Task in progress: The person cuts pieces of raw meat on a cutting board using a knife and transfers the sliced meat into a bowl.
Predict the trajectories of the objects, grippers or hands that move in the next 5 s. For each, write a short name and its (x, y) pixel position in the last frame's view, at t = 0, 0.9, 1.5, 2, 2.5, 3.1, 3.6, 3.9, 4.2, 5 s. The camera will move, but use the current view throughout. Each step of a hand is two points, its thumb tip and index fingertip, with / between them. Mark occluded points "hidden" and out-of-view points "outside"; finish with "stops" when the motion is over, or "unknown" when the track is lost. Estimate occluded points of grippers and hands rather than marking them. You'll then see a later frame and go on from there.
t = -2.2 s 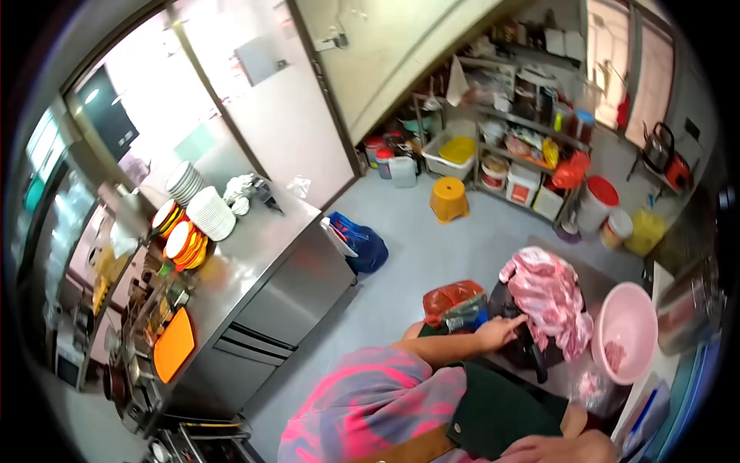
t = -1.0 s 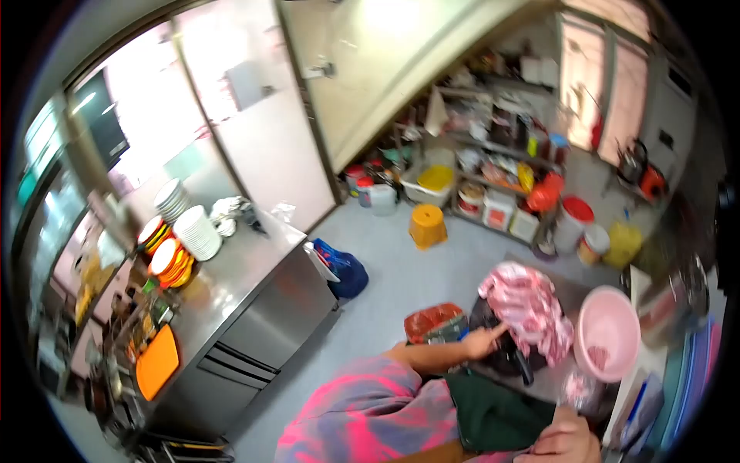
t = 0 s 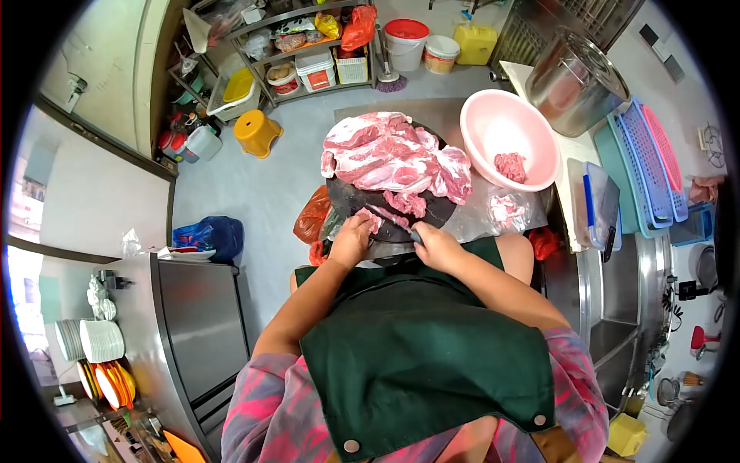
black-handled cleaver: (393, 225) (403, 216) (371, 216) (391, 230) (406, 223) (364, 210) (396, 227) (373, 215) (399, 227) (375, 215)
right hand: (415, 246)/(417, 232) (415, 233)/(421, 224) (385, 231)/(392, 221) (410, 244)/(416, 233) (420, 239)/(426, 228) (376, 225)/(384, 215) (413, 245)/(419, 234) (385, 233)/(393, 223) (416, 247)/(422, 235) (389, 230)/(394, 227)

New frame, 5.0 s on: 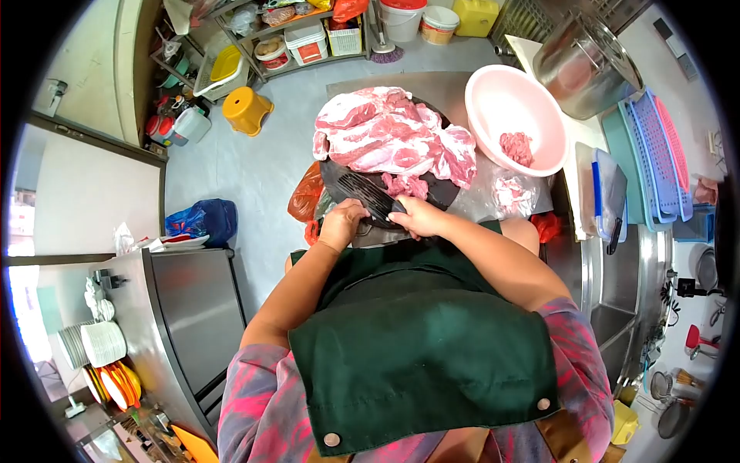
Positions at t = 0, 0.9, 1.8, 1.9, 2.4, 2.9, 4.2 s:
black-handled cleaver: (372, 198) (387, 191) (399, 223) (421, 204) (436, 212) (435, 214) (561, 146)
pile of pork slices: (406, 185) (406, 185) (406, 185) (391, 198) (406, 185) (413, 189) (538, 155)
left hand: (362, 214)/(366, 213) (362, 220)/(365, 217) (351, 204)/(348, 204) (375, 214)/(366, 205) (407, 199)/(396, 175) (405, 186)/(406, 179) (519, 107)/(521, 95)
right hand: (389, 217)/(394, 214) (405, 209)/(414, 201) (422, 245)/(429, 233) (437, 235)/(445, 225) (430, 230)/(432, 235) (428, 240)/(430, 237) (556, 176)/(559, 160)

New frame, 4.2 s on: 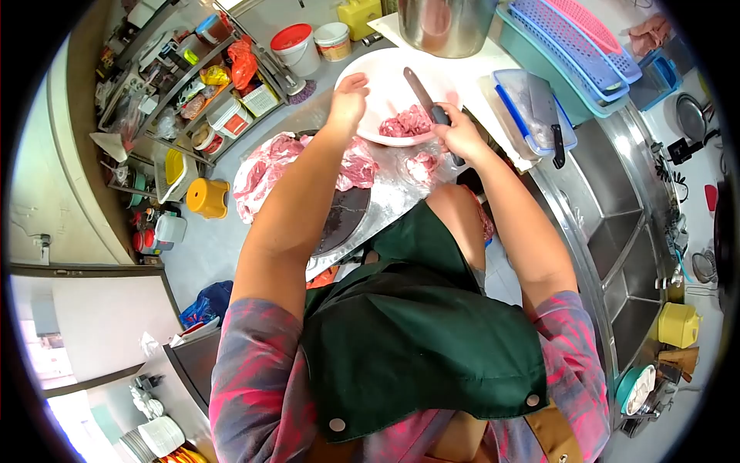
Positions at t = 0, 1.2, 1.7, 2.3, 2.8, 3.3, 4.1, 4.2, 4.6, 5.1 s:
black-handled cleaver: (424, 97) (430, 158) (424, 161) (365, 177) (325, 208) (326, 218) (329, 220) (349, 218) (336, 216) (346, 213)
cut chunk of raw pork: hidden hidden hidden hidden hidden hidden (330, 231) (321, 236) (289, 234) (286, 229)
left hand: (365, 90)/(365, 77) (371, 165)/(369, 168) (363, 144)/(367, 145) (288, 203)/(282, 203) (315, 219)/(314, 213) (324, 221)/(326, 220) (320, 237)/(323, 231) (311, 243)/(313, 234) (301, 261)/(298, 245) (298, 234)/(290, 231)
right hand: (433, 128)/(433, 110) (441, 192)/(444, 177) (438, 202)/(439, 185) (392, 207)/(392, 194) (350, 220)/(352, 201) (353, 224)/(353, 209) (354, 226)/(355, 214) (376, 223)/(378, 212) (361, 228)/(364, 214) (372, 228)/(377, 213)

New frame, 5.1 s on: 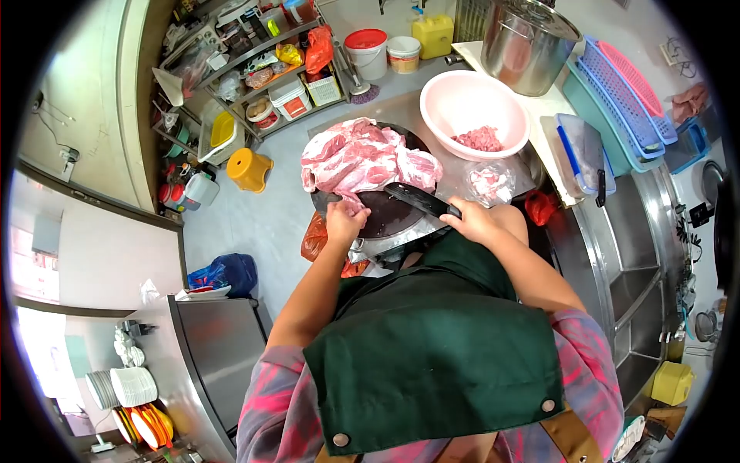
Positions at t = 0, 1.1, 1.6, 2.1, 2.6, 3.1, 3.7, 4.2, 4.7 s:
black-handled cleaver: (421, 200) (391, 211) (380, 216) (358, 208) (408, 205) (373, 224) (365, 230) (376, 218) (380, 223)
cut chunk of raw pork: (350, 205) (364, 216) (362, 217) (359, 222) (364, 215) (352, 208) (353, 213) (364, 198) (365, 199)
left hand: (363, 212)/(354, 208) (355, 211)/(356, 214) (351, 217)/(354, 220) (347, 217)/(349, 219) (354, 218)/(349, 213) (345, 229)/(345, 230) (332, 227)/(333, 230) (318, 224)/(319, 223) (365, 221)/(361, 220)
right hand: (443, 219)/(448, 208) (410, 235)/(414, 221) (401, 237)/(406, 225) (379, 228)/(384, 215) (429, 229)/(433, 218) (389, 241)/(395, 231) (385, 247)/(392, 235) (398, 232)/(405, 221) (397, 243)/(403, 232)

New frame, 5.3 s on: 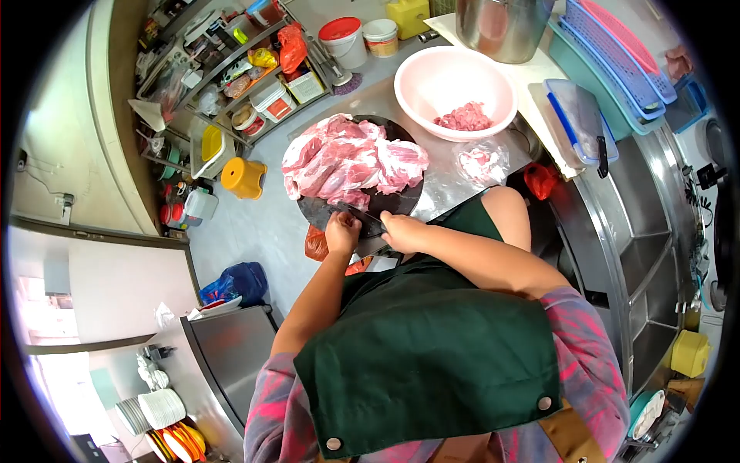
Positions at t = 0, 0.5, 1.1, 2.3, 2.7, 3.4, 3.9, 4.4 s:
black-handled cleaver: (362, 216) (521, 151) (556, 183) (542, 157) (340, 271) (409, 148) (355, 228) (370, 203)
cut chunk of raw pork: (351, 199) (351, 199) (351, 199) (351, 199) (356, 200) (336, 211) (339, 227) (344, 223)
left hand: (356, 220)/(352, 219) (396, 195)/(395, 190) (471, 162)/(465, 152) (417, 187)/(423, 178) (365, 204)/(359, 192) (336, 219)/(333, 214) (342, 238)/(338, 225) (332, 214)/(332, 214)
right hand: (386, 239)/(391, 226) (521, 180)/(520, 182) (552, 205)/(549, 207) (535, 193)/(539, 182) (442, 376)/(384, 283) (436, 205)/(440, 187) (370, 231)/(376, 228) (392, 214)/(394, 211)

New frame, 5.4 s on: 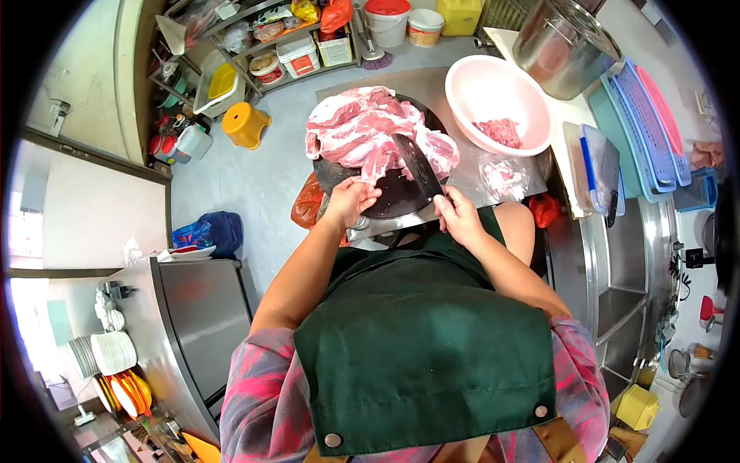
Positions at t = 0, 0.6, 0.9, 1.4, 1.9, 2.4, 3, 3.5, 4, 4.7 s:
black-handled cleaver: (419, 169) (392, 183) (390, 184) (354, 180) (351, 177) (380, 189) (372, 199) (501, 171) (599, 236) (595, 228)
cut chunk of raw pork: (373, 171) (366, 187) (364, 190) (360, 176) (356, 192) (363, 175) stops
scrap of pork fat: hidden hidden hidden hidden hidden hidden (347, 198) (368, 182) (506, 171) (491, 165)
left hand: (364, 182)/(366, 182) (364, 192)/(362, 188) (361, 197)/(361, 193) (352, 198)/(350, 194) (352, 210)/(353, 207) (356, 204)/(355, 189) (345, 204)/(344, 199) (376, 186)/(377, 174) (507, 168)/(507, 165) (491, 159)/(493, 158)
right hand: (435, 198)/(432, 194) (415, 191)/(417, 187) (414, 188)/(412, 184) (377, 193)/(380, 188) (373, 188)/(380, 182) (401, 199)/(408, 191) (397, 209)/(400, 203) (508, 198)/(503, 200) (594, 256)/(587, 253) (590, 250)/(584, 247)

